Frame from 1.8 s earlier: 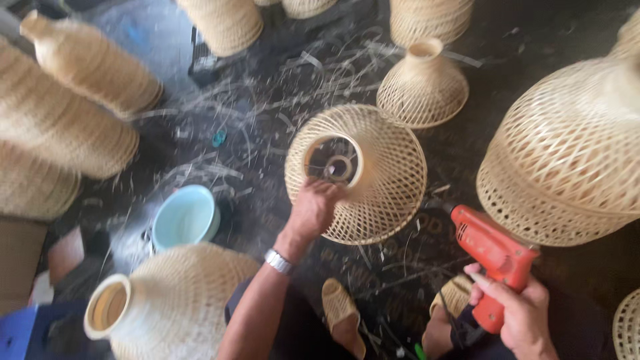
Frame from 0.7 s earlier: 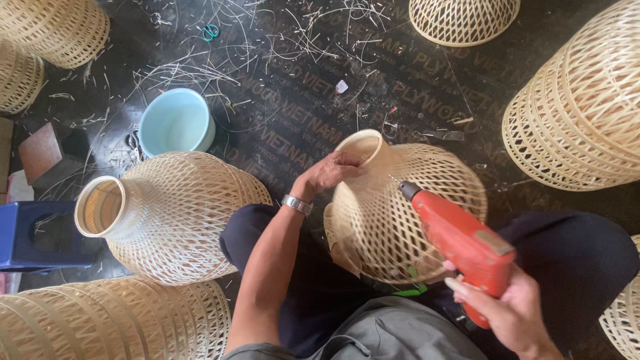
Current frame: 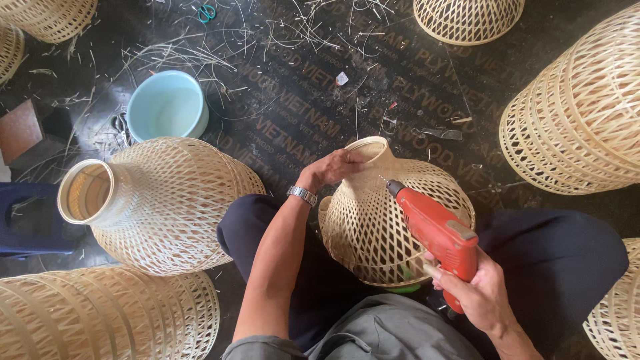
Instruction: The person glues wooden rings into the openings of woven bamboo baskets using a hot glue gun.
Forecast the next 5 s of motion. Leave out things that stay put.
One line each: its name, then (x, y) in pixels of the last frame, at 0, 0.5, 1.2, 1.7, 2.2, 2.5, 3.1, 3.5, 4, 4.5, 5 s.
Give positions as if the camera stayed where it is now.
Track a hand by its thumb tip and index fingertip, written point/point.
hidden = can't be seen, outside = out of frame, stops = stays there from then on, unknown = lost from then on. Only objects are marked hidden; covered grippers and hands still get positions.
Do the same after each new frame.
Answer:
red electric drill: (438, 232) (434, 228) (426, 223) (419, 220) (406, 214) (429, 226) (433, 216) (431, 215) (415, 204) (480, 227) (492, 230)
woven bamboo basket with neck: (394, 216) (394, 216) (394, 217) (394, 217) (395, 217) (396, 218) (395, 217) (395, 217) (394, 216) (392, 215) (393, 187)
left hand: (366, 167)/(371, 167) (372, 160)/(372, 164) (374, 159)/(370, 165) (374, 160)/(368, 167) (375, 162)/(367, 166) (377, 160)/(372, 168) (370, 156)/(376, 160) (373, 158)/(379, 161) (375, 162)/(380, 161) (394, 149)/(382, 157) (380, 156)/(384, 150)
right hand: (437, 271)/(436, 244) (429, 265)/(431, 242) (420, 260)/(426, 233) (416, 256)/(427, 224) (408, 248)/(418, 215) (423, 262)/(435, 227) (429, 253)/(429, 233) (425, 250)/(428, 230) (414, 235)/(424, 211) (476, 269)/(477, 239) (482, 267)/(482, 243)

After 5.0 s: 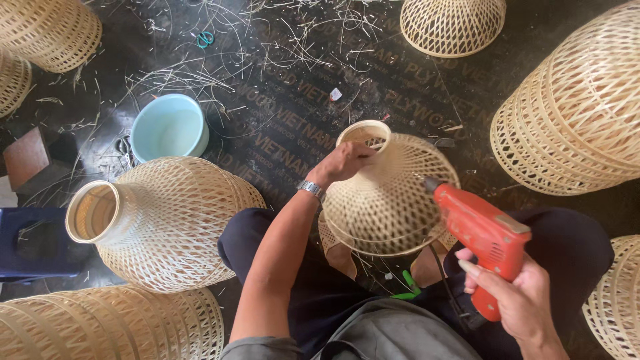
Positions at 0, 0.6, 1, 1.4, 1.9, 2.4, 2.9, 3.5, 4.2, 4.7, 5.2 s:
red electric drill: (482, 232) (464, 233) (439, 230) (430, 226) (428, 224) (423, 221) (424, 224) (437, 224) (433, 229) stops
woven bamboo basket with neck: (388, 192) (383, 207) (394, 224) (392, 223) stops
left hand: (374, 162)/(378, 156) (371, 168)/(373, 164) (374, 173)/(374, 170) (374, 168)/(378, 168) (379, 167)/(372, 175) (378, 168)/(373, 173) (379, 167)/(372, 172) (379, 166)/(373, 172) stops
right hand: (474, 268)/(473, 245) (461, 272)/(460, 250) (435, 267)/(435, 243) (426, 263)/(428, 240) (423, 260)/(424, 241) (418, 259)/(423, 237) (419, 260)/(423, 237) (432, 261)/(436, 239) (427, 267)/(432, 242) (427, 267)/(431, 245) (423, 262)/(427, 241)

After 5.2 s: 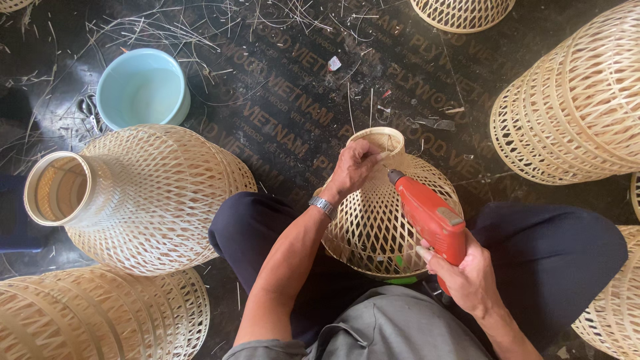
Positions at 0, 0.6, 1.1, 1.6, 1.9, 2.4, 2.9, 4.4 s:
red electric drill: (433, 217) (414, 213) (443, 222) (438, 220) (438, 218) (424, 210) (482, 231) (530, 226)
woven bamboo basket with neck: (390, 207) (389, 209) (391, 209) (390, 210) (390, 210) (390, 210) (387, 206) (375, 125)
left hand: (384, 157)/(377, 160) (380, 160)/(375, 159) (384, 158)/(378, 163) (384, 160)/(380, 161) (384, 159)/(378, 163) (381, 162)/(375, 165) (380, 174)/(373, 167) (348, 170)/(345, 173)
right hand: (426, 253)/(430, 231) (411, 244)/(428, 214) (436, 260)/(441, 234) (432, 255)/(435, 235) (432, 254)/(435, 234) (419, 241)/(434, 214) (469, 269)/(473, 243) (520, 250)/(520, 231)

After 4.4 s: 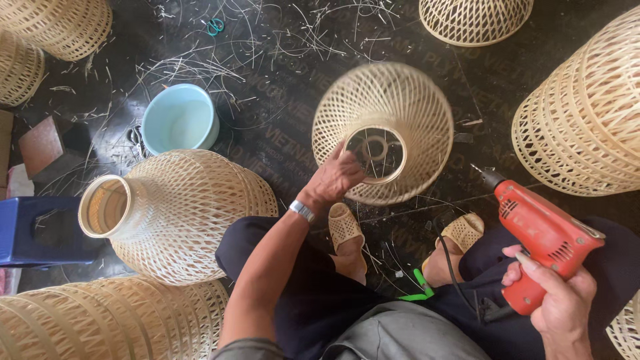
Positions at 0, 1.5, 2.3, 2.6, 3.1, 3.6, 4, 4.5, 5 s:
red electric drill: (542, 235) (518, 238) (441, 234) (437, 229) (429, 227) (415, 221) (443, 229) (439, 226) (438, 224)
woven bamboo basket with neck: (382, 133) (394, 183) (393, 222) stops
left hand: (357, 177)/(353, 181) (380, 147)/(378, 145) (380, 166)/(385, 159) (381, 165)/(386, 159) (380, 166)/(379, 168) stops
right hand: (531, 260)/(533, 241) (508, 268)/(500, 249) (436, 272)/(437, 247) (430, 267)/(432, 245) (423, 261)/(434, 239) (414, 253)/(429, 224) (434, 268)/(440, 247) (434, 264)/(436, 246) (432, 261)/(435, 246)

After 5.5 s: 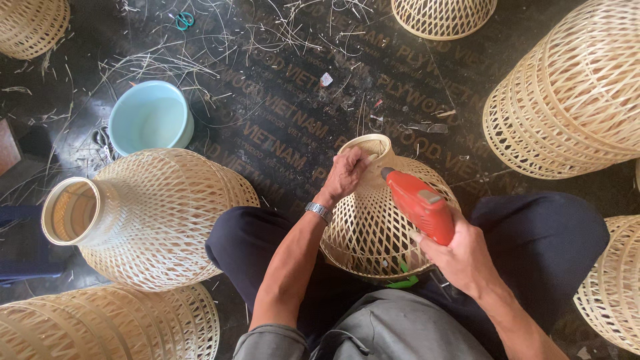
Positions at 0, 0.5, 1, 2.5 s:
red electric drill: (420, 204) (460, 218) (531, 217) (468, 179)
woven bamboo basket with neck: (386, 209) (377, 211) (324, 108) (33, 254)
left hand: (371, 159)/(361, 163) (369, 172)/(364, 155) (344, 157)/(345, 151) (31, 210)/outside
right hand: (416, 234)/(430, 208) (458, 252)/(456, 226) (521, 242)/(519, 221) (448, 178)/(447, 159)

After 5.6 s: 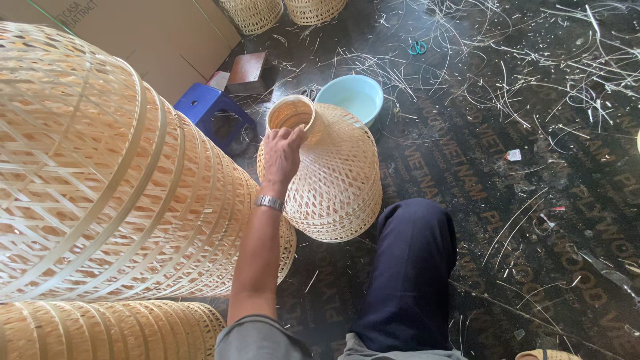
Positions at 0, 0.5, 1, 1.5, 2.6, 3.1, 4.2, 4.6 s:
red electric drill: hidden outside outside outside outside outside (593, 319) (578, 311)
woven bamboo basket with neck: (318, 162) (338, 165) (472, 182) stops
woven bamboo basket with neck: hidden hidden outside outside outside (522, 219) (511, 265) (508, 267)
left hand: (299, 138)/(303, 126) (322, 134)/(319, 118) outside outside outside (493, 181)/(499, 182) (511, 226)/(514, 225) (515, 226)/(518, 227)
right hand: (621, 343)/(619, 323) outside (620, 340)/(618, 330) outside/(612, 325) outside/(625, 341) outside (563, 338)/(567, 326) (551, 332)/(560, 318)

